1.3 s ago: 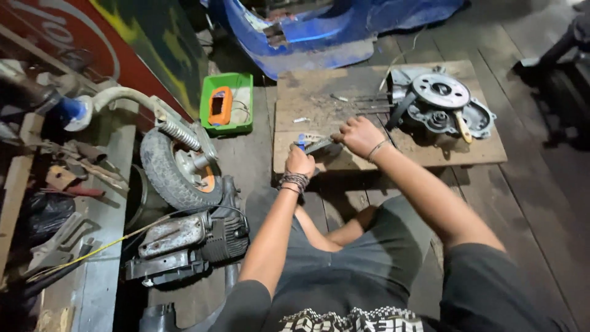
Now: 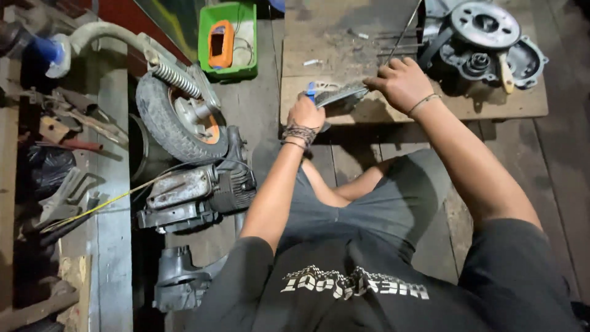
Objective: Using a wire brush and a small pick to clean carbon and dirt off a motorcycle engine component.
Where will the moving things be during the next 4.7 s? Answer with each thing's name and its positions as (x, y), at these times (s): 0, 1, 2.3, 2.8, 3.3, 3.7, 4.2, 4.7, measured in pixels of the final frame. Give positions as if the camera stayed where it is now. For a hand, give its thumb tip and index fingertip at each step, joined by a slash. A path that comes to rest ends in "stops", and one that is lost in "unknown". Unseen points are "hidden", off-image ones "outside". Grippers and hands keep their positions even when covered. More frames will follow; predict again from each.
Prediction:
wire brush with red handle: (350, 91) (343, 96) (351, 101) (350, 101) (338, 104) (338, 106) (340, 100) (386, 105)
silver kick-start lever with blue end: (318, 88) (317, 89) (320, 95) (323, 92) (326, 94) (326, 95) (323, 89) (331, 93)
left hand: (317, 107)/(307, 104) (318, 107)/(307, 103) (319, 116)/(307, 110) (319, 114)/(309, 109) (321, 116)/(310, 110) (325, 119)/(315, 115) (321, 116)/(311, 111) (309, 124)/(311, 111)
right hand: (369, 88)/(369, 88) (361, 94)/(355, 91) (376, 98)/(365, 90) (372, 99)/(364, 90) (356, 104)/(348, 93) (353, 105)/(349, 97) (359, 100)/(356, 93) (391, 133)/(398, 120)

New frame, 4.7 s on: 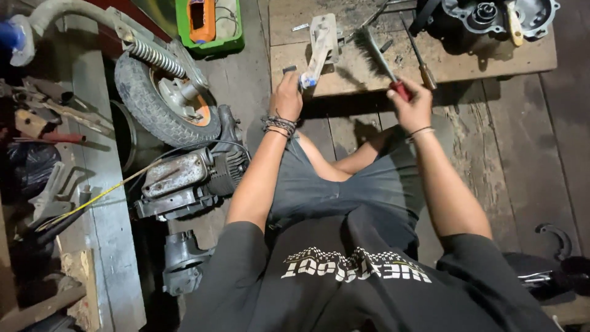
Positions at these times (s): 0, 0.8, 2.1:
wire brush with red handle: (383, 63) (382, 48) (376, 35)
silver kick-start lever with blue end: (319, 53) (336, 71) (341, 65)
left hand: (297, 91)/(298, 76) (309, 86)/(311, 77) (314, 68)/(302, 67)
right hand: (387, 96)/(396, 79) (382, 76)/(385, 65) (358, 51)/(369, 47)

